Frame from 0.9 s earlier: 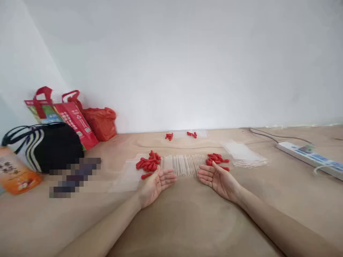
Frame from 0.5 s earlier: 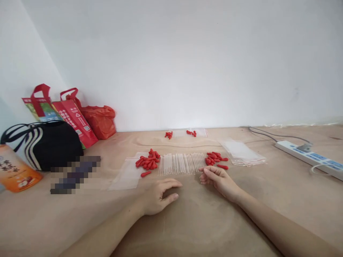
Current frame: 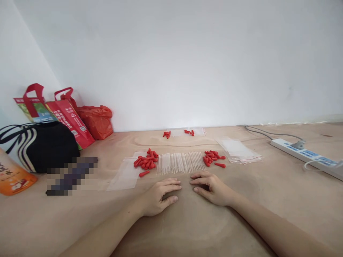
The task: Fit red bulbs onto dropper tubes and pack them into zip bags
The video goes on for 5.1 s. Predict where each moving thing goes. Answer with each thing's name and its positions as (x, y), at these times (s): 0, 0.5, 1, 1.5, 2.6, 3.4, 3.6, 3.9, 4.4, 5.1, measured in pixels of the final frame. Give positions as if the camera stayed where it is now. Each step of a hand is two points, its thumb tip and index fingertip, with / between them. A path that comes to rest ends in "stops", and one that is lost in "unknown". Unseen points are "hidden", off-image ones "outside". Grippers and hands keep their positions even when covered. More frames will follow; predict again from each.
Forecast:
red rubber bulb: (144, 173) (142, 174) (142, 172) (174, 170) (172, 171) (174, 173) (175, 173) (177, 176) (179, 180) (179, 181)
clear dropper tube: hidden hidden hidden (192, 163) (194, 166) (186, 172) (185, 172) (185, 176) (187, 179) (186, 181)
left hand: (176, 199)/(185, 189) (146, 171)/(143, 175) (142, 173)/(139, 176) (175, 172)/(173, 175) (174, 172)/(176, 171) (178, 174)/(180, 173) (177, 175)/(181, 173) (178, 178)/(181, 179) (180, 182)/(181, 183) (181, 183)/(181, 185)
right hand: (197, 190)/(189, 185) (197, 190)/(189, 186) (195, 158)/(199, 155) (195, 160)/(197, 160) (198, 167)/(196, 169) (193, 174)/(187, 173) (192, 176)/(187, 175) (192, 178)/(187, 178) (193, 180)/(190, 181) (191, 181)/(191, 185)

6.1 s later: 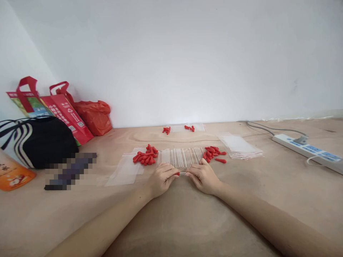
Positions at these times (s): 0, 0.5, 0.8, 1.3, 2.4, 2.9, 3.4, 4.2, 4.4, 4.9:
red rubber bulb: (177, 173) (198, 135) (221, 143) (220, 146) stops
clear dropper tube: (183, 173) (207, 144) (226, 149) hidden (226, 155) stops
red rubber bulb: hidden hidden hidden (223, 151) (190, 170) stops
clear dropper tube: hidden hidden hidden hidden hidden hidden (177, 157) (178, 170) stops
left hand: (179, 175)/(181, 175) (170, 168)/(171, 155) (170, 170)/(173, 166) (171, 170)/(173, 168) (174, 159)/(172, 157) (179, 155)/(174, 157) (177, 154)/(174, 153) (173, 172)/(178, 171) stops
right hand: (188, 172)/(187, 177) (210, 149)/(207, 146) (227, 148)/(227, 149) (223, 153)/(220, 152) (191, 173)/(188, 170) (192, 173)/(188, 172) (192, 173)/(188, 171) (190, 171)/(184, 168) (189, 173)/(183, 171) (189, 174)/(184, 172)

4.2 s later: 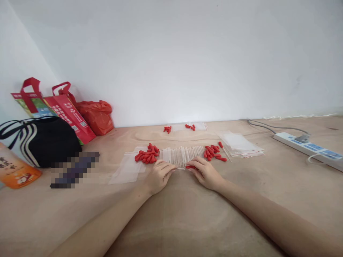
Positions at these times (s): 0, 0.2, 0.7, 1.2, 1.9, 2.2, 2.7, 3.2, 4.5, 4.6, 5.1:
red rubber bulb: (189, 167) (189, 169) (190, 169) (191, 170) (192, 174) (191, 174) (190, 174) (210, 141) hidden hidden (218, 145)
clear dropper tube: (180, 168) (180, 168) (182, 169) (183, 170) (184, 173) (184, 174) (184, 174) (199, 155) hidden hidden (225, 154)
red rubber bulb: hidden hidden hidden hidden hidden hidden hidden hidden (213, 145) (207, 150) (195, 166)
left hand: (174, 170)/(179, 169) (174, 170)/(179, 170) (176, 171)/(181, 170) (175, 173)/(183, 171) (176, 174)/(184, 173) (177, 175)/(185, 173) (178, 175)/(185, 173) (177, 169)/(175, 157) (171, 162)/(168, 160) (176, 159)/(172, 158) (186, 153)/(178, 151)
right hand: (191, 170)/(185, 167) (190, 171)/(184, 169) (190, 172)/(185, 170) (191, 173)/(186, 172) (189, 177)/(188, 175) (188, 177)/(188, 176) (188, 177)/(187, 175) (207, 141)/(208, 135) (210, 145)/(212, 147) (204, 150)/(205, 151) (197, 170)/(193, 167)

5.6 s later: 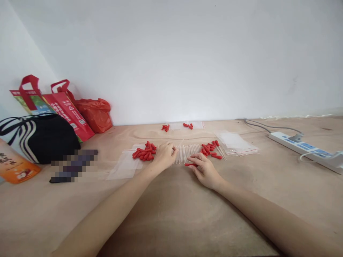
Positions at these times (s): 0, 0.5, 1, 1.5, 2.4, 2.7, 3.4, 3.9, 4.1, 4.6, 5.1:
red rubber bulb: (190, 165) (188, 163) (188, 165) (187, 165) (186, 171) (186, 170) (185, 174) (188, 163) (194, 154) (217, 137) hidden
clear dropper tube: (176, 153) (176, 165) (177, 165) (179, 165) (179, 170) (179, 170) (180, 173) (179, 167) (182, 164) (222, 150) hidden
left hand: (176, 151)/(175, 153) (170, 165)/(174, 166) (169, 165)/(174, 166) (170, 168)/(178, 166) (168, 171)/(179, 170) (169, 171)/(178, 170) (171, 173)/(179, 173) (175, 171)/(180, 168) (175, 170)/(177, 158) (174, 171)/(176, 161) (168, 169)/(169, 164)
right hand: (191, 165)/(186, 161) (189, 166)/(187, 165) (189, 167)/(185, 167) (187, 169)/(183, 168) (187, 175)/(182, 173) (186, 175)/(183, 173) (184, 178)/(183, 177) (185, 169)/(187, 161) (190, 157)/(189, 151) (216, 139)/(215, 135) (205, 147)/(210, 149)

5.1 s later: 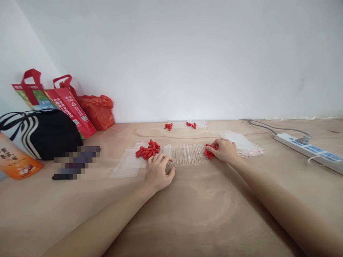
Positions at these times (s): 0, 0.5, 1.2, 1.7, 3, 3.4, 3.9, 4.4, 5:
red rubber bulb: (214, 146) (213, 147) (197, 171) (197, 169) (197, 172) (197, 172) (195, 171) (196, 159) (223, 137)
clear dropper tube: hidden hidden (183, 152) (184, 165) (188, 171) (188, 172) (187, 172) (186, 164) (227, 151)
left hand: (172, 169)/(173, 164) (184, 152)/(179, 151) (185, 147)/(181, 149) (177, 166)/(183, 166) (178, 170)/(185, 171) (180, 171)/(185, 172) (180, 171)/(186, 173) (184, 167)/(187, 166) (181, 167)/(182, 165)
right hand: (209, 147)/(214, 149) (213, 147)/(214, 152) (198, 169)/(200, 170) (196, 170)/(192, 171) (196, 173)/(191, 173) (195, 174)/(191, 174) (192, 175)/(190, 175) (191, 167)/(192, 157) (222, 140)/(224, 142)

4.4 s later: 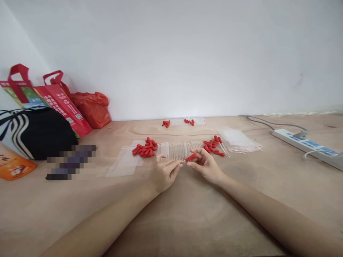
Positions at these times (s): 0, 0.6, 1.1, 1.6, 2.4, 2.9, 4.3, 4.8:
red rubber bulb: (191, 157) (221, 134) (219, 138) stops
clear dropper tube: (182, 162) (225, 148) hidden hidden (228, 149) stops
red rubber bulb: hidden hidden hidden (213, 143) (198, 165) (190, 166) (192, 173) (190, 173)
clear dropper tube: hidden hidden hidden hidden (181, 149) (181, 165) (185, 172) (183, 172)
left hand: (181, 165)/(184, 163) (178, 164)/(179, 162) (177, 165)/(178, 164) (187, 149)/(181, 150) (183, 148)/(181, 148) (175, 165)/(179, 165) (175, 172)/(184, 172) (177, 172)/(185, 172)
right hand: (188, 164)/(189, 155) (220, 137)/(222, 139) (213, 140)/(215, 141) (209, 143)/(211, 147) (198, 167)/(195, 167) (191, 169)/(185, 165) (189, 177)/(186, 174) (187, 176)/(186, 174)

